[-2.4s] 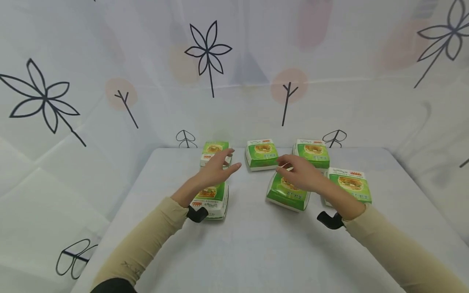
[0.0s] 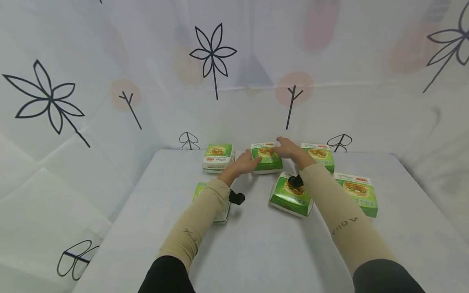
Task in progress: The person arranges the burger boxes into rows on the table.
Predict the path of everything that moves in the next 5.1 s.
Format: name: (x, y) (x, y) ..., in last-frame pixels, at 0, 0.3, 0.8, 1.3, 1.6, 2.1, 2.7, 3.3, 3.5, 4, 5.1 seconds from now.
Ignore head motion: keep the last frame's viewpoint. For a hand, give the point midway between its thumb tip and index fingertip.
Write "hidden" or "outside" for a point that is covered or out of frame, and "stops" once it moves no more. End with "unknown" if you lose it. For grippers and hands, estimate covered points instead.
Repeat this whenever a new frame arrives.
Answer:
right hand: (282, 143) (281, 145) (280, 149) (282, 149) (281, 147) (283, 152) (284, 155) (284, 161) (284, 158) (281, 151) (284, 154)

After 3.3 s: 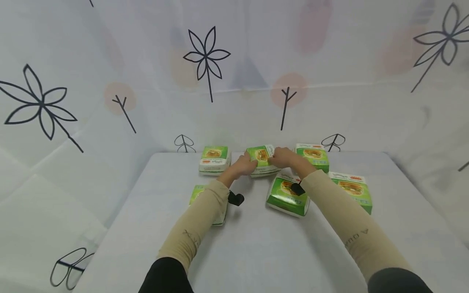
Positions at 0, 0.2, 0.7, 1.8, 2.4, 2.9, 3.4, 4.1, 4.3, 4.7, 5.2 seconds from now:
left hand: (258, 156) (257, 156) (257, 159) (257, 158) (261, 164) (263, 164) (264, 161) (261, 158) (261, 161) (265, 171) (274, 185)
right hand: (279, 161) (280, 159) (276, 152) (279, 155) (281, 158) (281, 162) (281, 159) (284, 157) (286, 159) (294, 166) (301, 175)

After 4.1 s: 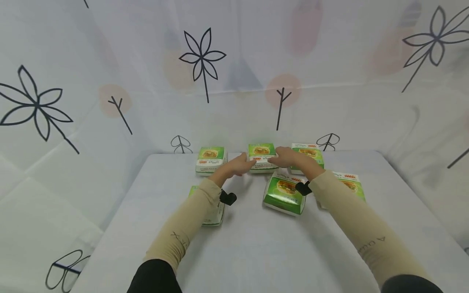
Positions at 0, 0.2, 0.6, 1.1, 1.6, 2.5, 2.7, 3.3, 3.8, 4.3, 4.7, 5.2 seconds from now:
left hand: (257, 158) (257, 160) (261, 170) (270, 184) (274, 187) (271, 185) (273, 187) (273, 185) (272, 181) (271, 189) (270, 192) (265, 186)
right hand: (280, 157) (282, 158) (290, 165) (296, 174) (298, 178) (301, 181) (300, 182) (300, 181) (301, 185) (297, 184) (296, 179) (296, 187)

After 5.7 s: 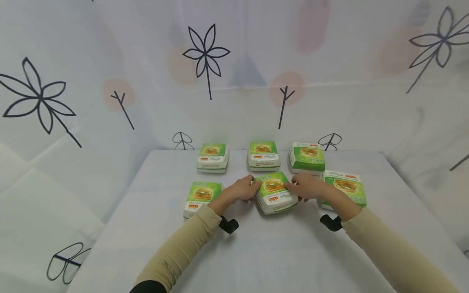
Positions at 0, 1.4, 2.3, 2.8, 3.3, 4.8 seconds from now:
green and white burger box: (276, 193) (265, 197) (264, 202) stops
left hand: (265, 181) (257, 194) (253, 187) (268, 169) (286, 159) (305, 155)
right hand: (295, 188) (286, 194) (288, 193) (304, 178) (321, 163) (325, 144)

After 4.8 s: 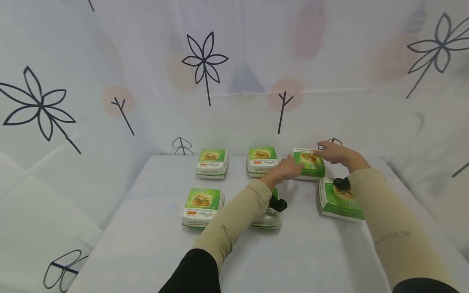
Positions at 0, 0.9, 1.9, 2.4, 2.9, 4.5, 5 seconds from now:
right hand: (324, 149) (327, 159) (327, 166) (322, 155) (326, 158) (326, 164) (325, 165)

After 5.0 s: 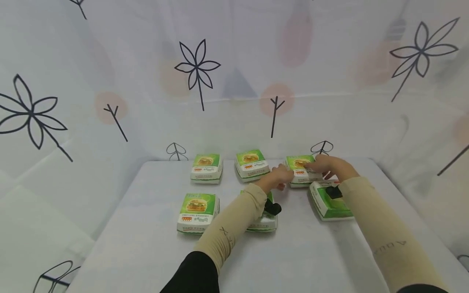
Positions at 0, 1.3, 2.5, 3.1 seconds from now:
left hand: (294, 170) (296, 172) (290, 160) (298, 172)
right hand: (318, 166) (317, 166) (320, 155) (337, 172)

